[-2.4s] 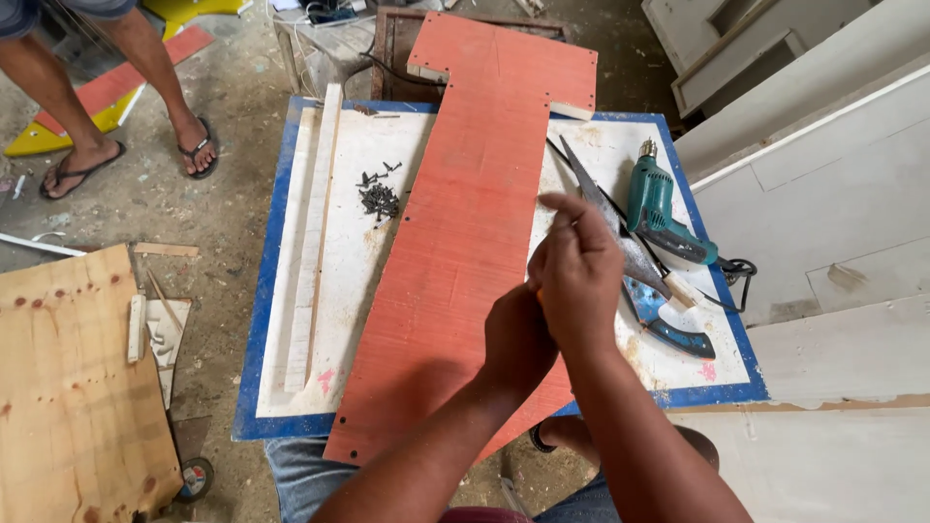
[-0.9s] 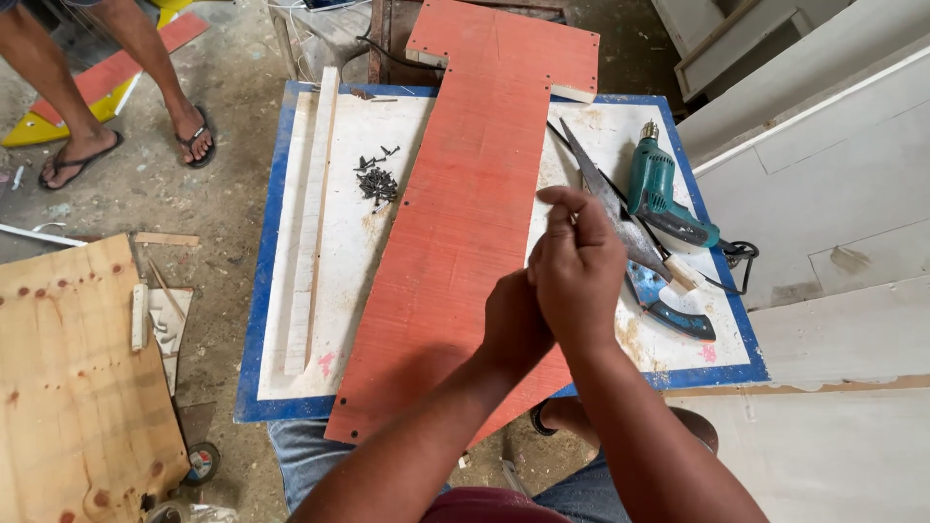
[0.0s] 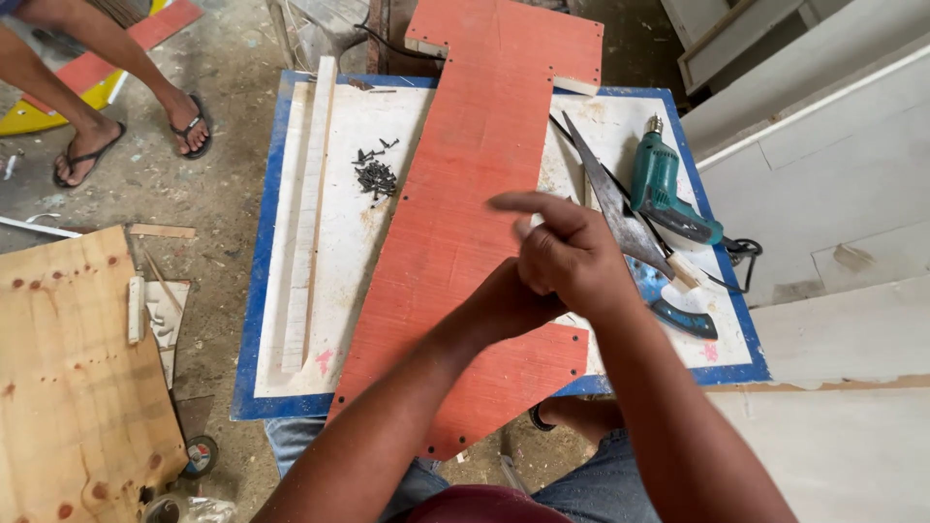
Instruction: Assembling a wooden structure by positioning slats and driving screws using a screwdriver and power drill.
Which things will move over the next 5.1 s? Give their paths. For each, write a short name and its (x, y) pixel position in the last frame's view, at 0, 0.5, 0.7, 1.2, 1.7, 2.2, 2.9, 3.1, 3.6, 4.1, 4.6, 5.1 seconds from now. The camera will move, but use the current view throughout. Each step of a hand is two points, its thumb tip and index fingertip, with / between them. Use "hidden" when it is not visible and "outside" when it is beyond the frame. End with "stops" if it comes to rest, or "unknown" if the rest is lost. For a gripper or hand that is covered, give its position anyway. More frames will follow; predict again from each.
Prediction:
orange-handled screwdriver: hidden (607, 380) (561, 275) (562, 279) (563, 284) (555, 277) hidden hidden hidden hidden hidden (574, 297)
left hand: (547, 281)/(549, 294) (599, 364)/(585, 365) (582, 285)/(566, 305) (575, 287)/(558, 296) (580, 292)/(559, 299) (574, 291)/(557, 302) (597, 285)/(576, 295) (564, 295)/(544, 310) (554, 293)/(536, 303) (563, 305)/(549, 313) (571, 302)/(567, 313) (559, 295)/(552, 299)
right hand: (533, 229)/(501, 205) (501, 298)/(468, 284) (640, 202)/(604, 149) (529, 309)/(472, 280) (598, 197)/(573, 175) (575, 197)/(551, 171) (565, 204)/(539, 179) (561, 218)/(537, 201) (513, 268)/(483, 253) (531, 246)/(504, 229) (540, 235)/(521, 214) (529, 320)/(486, 296)

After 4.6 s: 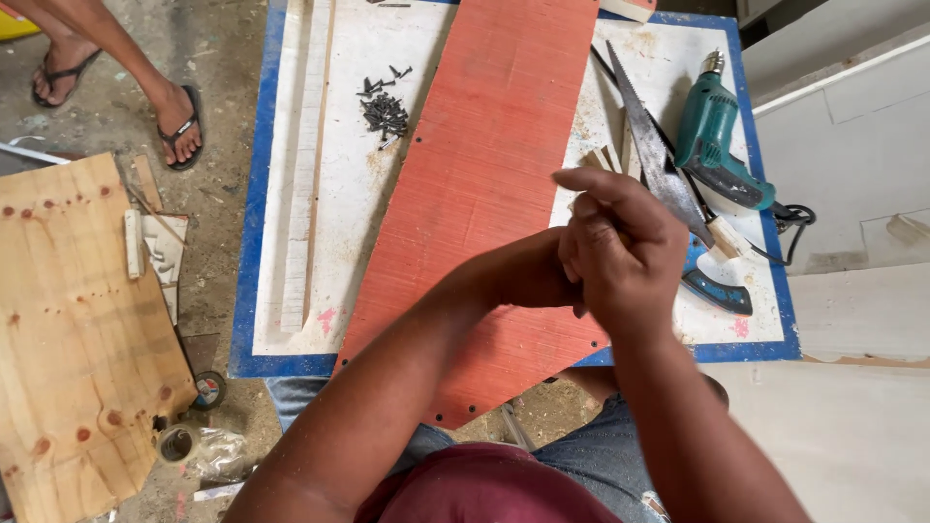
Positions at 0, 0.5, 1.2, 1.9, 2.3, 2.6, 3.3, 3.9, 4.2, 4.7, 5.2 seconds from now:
orange-handled screwdriver: hidden (617, 283) (610, 269) (604, 255) hidden hidden hidden hidden hidden hidden (590, 282)
left hand: (605, 281)/(598, 292) (593, 273)/(583, 275) (613, 287)/(602, 287) (581, 271)/(566, 282) (572, 240)/(558, 250) (565, 237)/(551, 246) (592, 268)/(578, 280) (610, 275)/(587, 282) (609, 284)/(583, 288) (609, 319)/(589, 296) (612, 296)/(599, 291)
right hand: (586, 207)/(565, 181) (573, 320)/(520, 285) (588, 215)/(565, 195) (556, 283)/(521, 257) (582, 208)/(558, 195) (580, 233)/(559, 204) (565, 219)/(537, 209) (578, 209)/(554, 206) (589, 206)/(561, 200) (604, 209)/(579, 188) (605, 209)/(591, 189)

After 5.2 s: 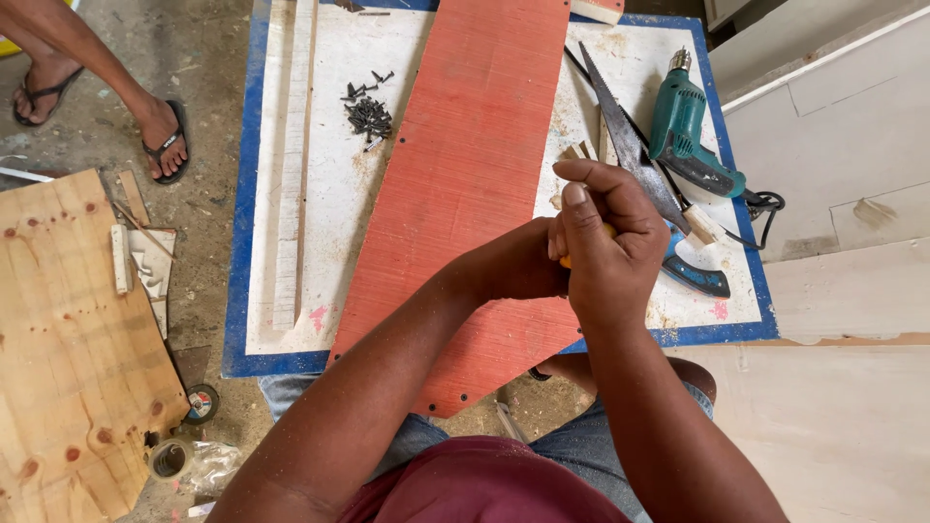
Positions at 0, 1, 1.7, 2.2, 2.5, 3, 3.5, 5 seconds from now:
orange-handled screwdriver: (568, 261) (680, 273) (699, 252) (707, 218) (691, 229) (694, 229) (655, 271) (651, 272)
left hand: (592, 278)/(579, 274) (685, 280)/(656, 291) (682, 265)/(652, 281) (695, 250)/(680, 249) (683, 258)/(671, 264) (670, 282)/(659, 285) (642, 279)/(634, 281) (656, 307)/(649, 298)
right hand: (576, 187)/(562, 169) (691, 202)/(667, 190) (693, 193)/(662, 181) (701, 248)/(634, 226) (676, 259)/(623, 243) (672, 214)/(634, 197) (691, 197)/(674, 170) (682, 209)/(657, 191)

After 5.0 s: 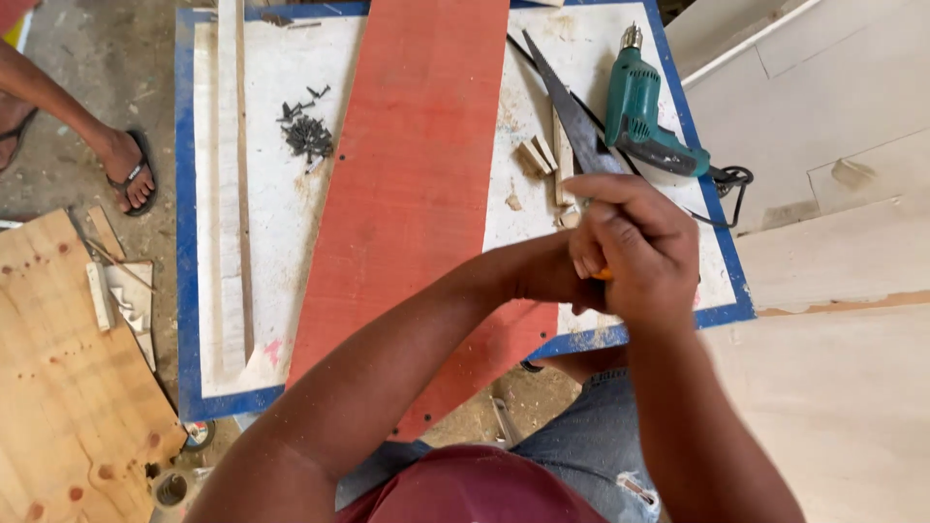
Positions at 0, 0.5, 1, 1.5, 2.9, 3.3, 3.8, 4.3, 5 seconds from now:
orange-handled screwdriver: (602, 273) hidden hidden hidden (570, 300) (573, 297) (572, 298) (580, 288) (599, 247)
left hand: (621, 303)/(613, 294) (615, 276)/(593, 284) (619, 299)/(607, 290) (639, 309)/(632, 291) (489, 288)/(485, 286) (481, 293)/(475, 295) (293, 299)/(295, 294) (102, 505)/(75, 468) (337, 428)/(343, 370)
right hand: (607, 214)/(580, 198) (585, 231)/(552, 223) (592, 213)/(565, 206) (613, 205)/(585, 202) (582, 219)/(559, 208) (583, 212)/(560, 202) (586, 213)/(567, 203) (578, 237)/(599, 199) (585, 251)/(594, 229)

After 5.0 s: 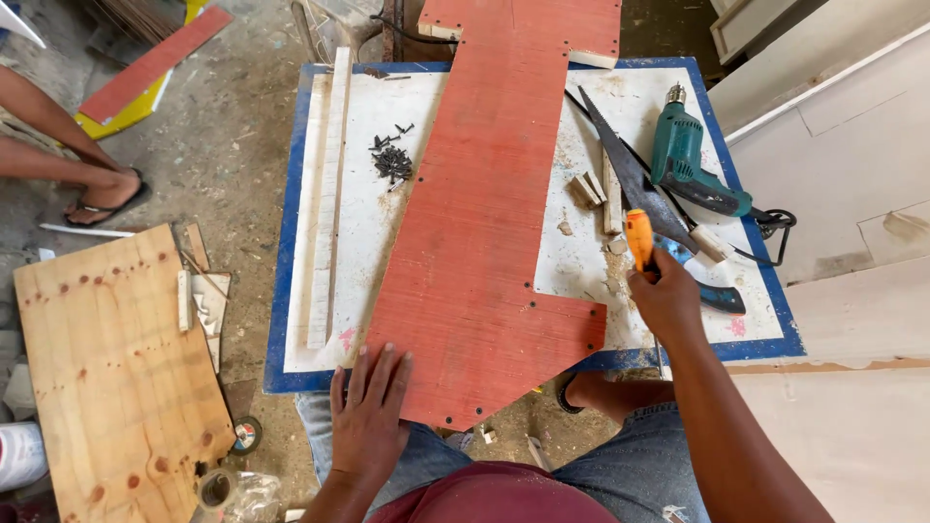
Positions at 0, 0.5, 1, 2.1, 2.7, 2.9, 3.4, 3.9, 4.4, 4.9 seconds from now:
red plywood panel with slat frame: (481, 196) (504, 185) (527, 185) (522, 56) (449, 142) (444, 147) stops
orange-handled screwdriver: (645, 269) (612, 270) stops
left hand: (394, 418)/(408, 358) (444, 428)/(429, 354) (472, 374)/(425, 330) (554, 125)/(482, 105) (363, 223)/(341, 201) (357, 245)/(334, 232) (363, 255)/(341, 251) (365, 258)/(344, 249) (349, 253)/(341, 249) (288, 242)/(331, 237)
right hand: (632, 272)/(640, 255) (689, 308)/(650, 291) (638, 316)/(648, 306) (489, 221)/(513, 174) (536, 288)/(552, 268) stops

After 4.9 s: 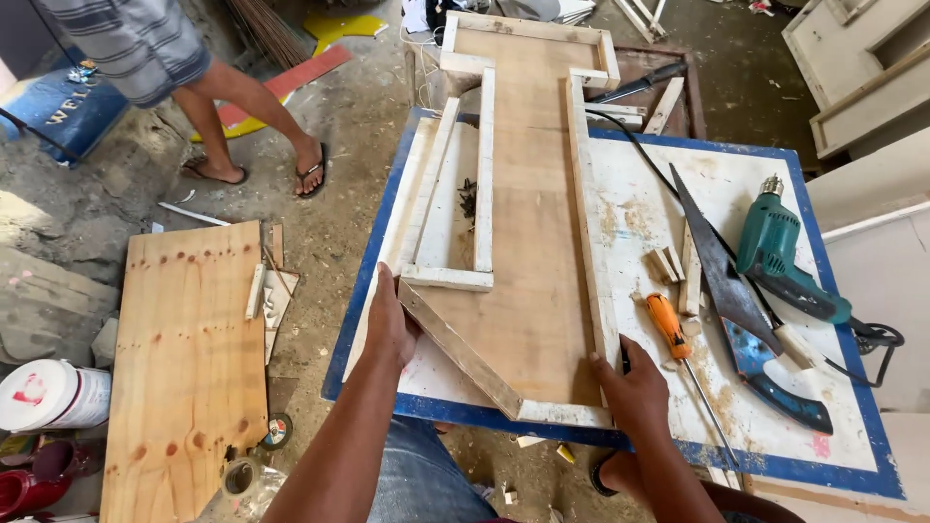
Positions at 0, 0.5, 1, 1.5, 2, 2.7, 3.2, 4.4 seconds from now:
left hand: (377, 261)/(411, 263) (400, 260)/(413, 263) (396, 257)/(411, 258) (395, 263)/(409, 262) (397, 264)/(409, 263) (413, 291)/(414, 272) (424, 304)/(412, 274) (424, 295)/(410, 269)
right hand: (595, 353)/(618, 334) (599, 353)/(623, 335) (603, 351)/(623, 335) (669, 342)/(626, 334) (673, 342)/(627, 331) (664, 341)/(626, 332) (656, 341)/(625, 333) (651, 338)/(623, 333)

